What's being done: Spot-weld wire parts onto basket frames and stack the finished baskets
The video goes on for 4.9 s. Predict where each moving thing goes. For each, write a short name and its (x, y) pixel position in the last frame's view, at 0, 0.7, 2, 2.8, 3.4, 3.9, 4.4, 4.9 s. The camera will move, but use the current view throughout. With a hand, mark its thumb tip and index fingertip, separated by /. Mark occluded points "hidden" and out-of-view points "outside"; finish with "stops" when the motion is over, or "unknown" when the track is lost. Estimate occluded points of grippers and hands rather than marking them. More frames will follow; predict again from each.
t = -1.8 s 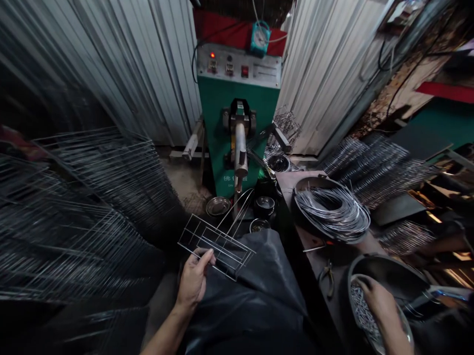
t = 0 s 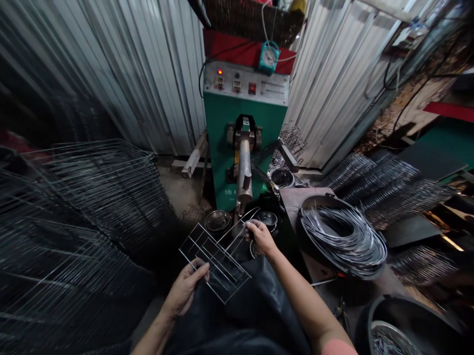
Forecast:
wire basket frame with arched handle: (215, 261) (216, 255) (219, 270) (201, 310) (185, 289) (209, 271) (211, 277) (213, 265)
small metal sleeve: hidden hidden hidden hidden hidden (343, 291) (250, 236) (248, 227)
left hand: (210, 264)/(205, 273) (211, 255)/(207, 261) (210, 267)/(208, 274) outside (179, 294)/(167, 294) (201, 275)/(191, 274) (203, 278)/(195, 279) (207, 264)/(197, 266)
right hand: (246, 222)/(246, 227) (248, 226)/(247, 230) (246, 289)/(243, 295) (260, 285)/(267, 279) outside (347, 298)/(351, 312) (250, 235)/(251, 244) (250, 226)/(249, 234)

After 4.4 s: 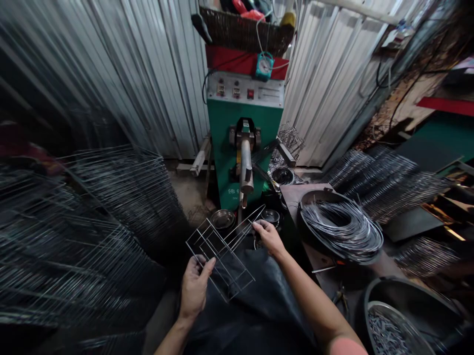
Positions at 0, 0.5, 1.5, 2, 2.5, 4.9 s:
wire basket frame with arched handle: (220, 258) (222, 249) (222, 241) (223, 240) (220, 240) hidden
small metal sleeve: (253, 224) (251, 217) (248, 210) hidden hidden hidden
left hand: (214, 258)/(206, 261) (217, 247)/(208, 250) (216, 235)/(208, 240) (219, 240)/(212, 244) (217, 239)/(210, 244) unknown
right hand: (253, 222)/(254, 231) (252, 216)/(252, 223) (248, 206)/(249, 213) (249, 251)/(250, 262) (247, 244)/(250, 255) unknown

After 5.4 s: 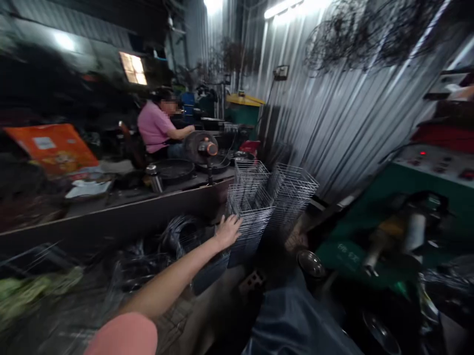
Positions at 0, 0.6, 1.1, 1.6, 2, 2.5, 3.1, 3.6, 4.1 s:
rectangular wire basket frame: (250, 200) (250, 200) (247, 198) (300, 225) (345, 303) (350, 304) (367, 347) hidden hidden
left hand: (238, 233)/(242, 220) (246, 215)/(242, 217) (243, 208)/(240, 210) (281, 213)/(277, 214) (308, 262)/(304, 269) (306, 269)/(305, 271) (359, 348)/(344, 323) unknown

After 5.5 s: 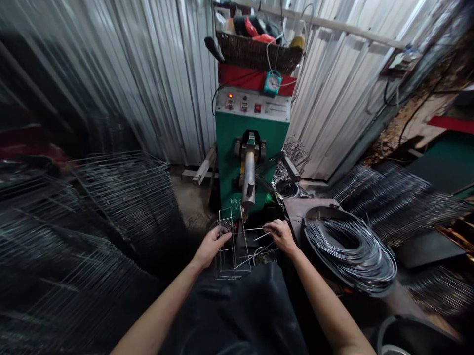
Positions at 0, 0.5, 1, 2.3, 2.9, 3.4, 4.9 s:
rectangular wire basket frame: (232, 243) (233, 238) (234, 238) (232, 233) stops
pair of curved handle wires: (256, 242) (254, 237) (256, 233) (260, 221) (253, 221) (258, 218) (252, 224)
left hand: (232, 234)/(228, 236) (232, 230)/(228, 233) (234, 226)/(229, 230) (230, 224)/(225, 229) (232, 225)/(227, 230) (231, 223)/(226, 228) (232, 220)/(228, 223)
right hand: (265, 229)/(262, 229) (264, 224)/(261, 224) (264, 222)/(262, 223) (275, 240)/(273, 239) (257, 221)/(257, 223) (268, 226)/(269, 227) (255, 217)/(256, 219)

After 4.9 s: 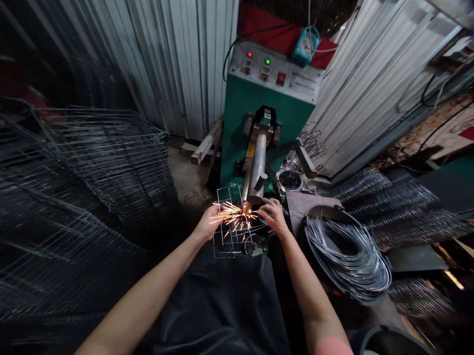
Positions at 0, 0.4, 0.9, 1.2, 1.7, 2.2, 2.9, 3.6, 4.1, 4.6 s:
rectangular wire basket frame: (233, 222) (230, 224) (184, 295) (198, 316) (196, 316) (209, 329) (215, 298) (210, 290) (222, 278) (229, 248)
pair of curved handle wires: (253, 217) (254, 215) (244, 216) (247, 210) (258, 185) (274, 223) (258, 250) (254, 255) (250, 256) (250, 237)
left hand: (233, 211)/(228, 213) (228, 220)/(221, 224) (149, 283)/(145, 291) (159, 285)/(154, 299) (167, 279)/(170, 289) (190, 293)/(210, 294) (224, 313)/(211, 288) (209, 296)/(200, 285) (219, 276)/(212, 265) (227, 245)/(221, 239)
right hand: (258, 210)/(258, 212) (256, 219)/(257, 220) (299, 300)/(304, 281) (301, 297)/(300, 282) (292, 323)/(293, 275) outside/(259, 347) (248, 300)/(241, 292) (273, 252)/(266, 248) (259, 246)/(263, 242) (259, 227)/(258, 226)

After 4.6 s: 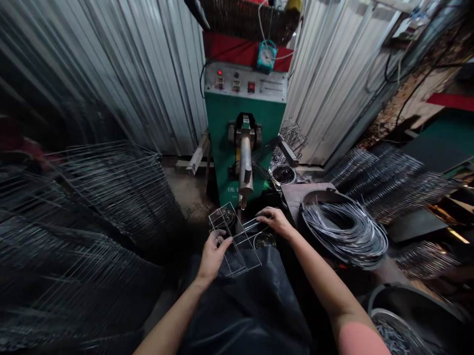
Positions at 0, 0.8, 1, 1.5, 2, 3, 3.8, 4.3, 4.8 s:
rectangular wire basket frame: (234, 240) (237, 226) (237, 225) (238, 225) (239, 225) (234, 218) (234, 218) (235, 222) (232, 221)
pair of curved handle wires: (250, 227) (250, 212) (250, 212) (252, 211) (254, 210) (249, 212) (248, 208) stops
left hand: (231, 237)/(225, 233) (234, 221)/(229, 220) (235, 220)/(230, 219) (235, 218)/(231, 217) (234, 218)/(230, 218) (230, 213)/(224, 213) (229, 209)/(222, 211) (230, 209)/(224, 211) (228, 216)/(222, 214)
right hand: (257, 217)/(256, 217) (253, 204)/(254, 206) (253, 203)/(254, 205) (253, 202)/(253, 204) (257, 204)/(258, 204) (251, 208)/(253, 208) (250, 204)/(250, 204) (250, 204)/(253, 205) (250, 213)/(252, 210)

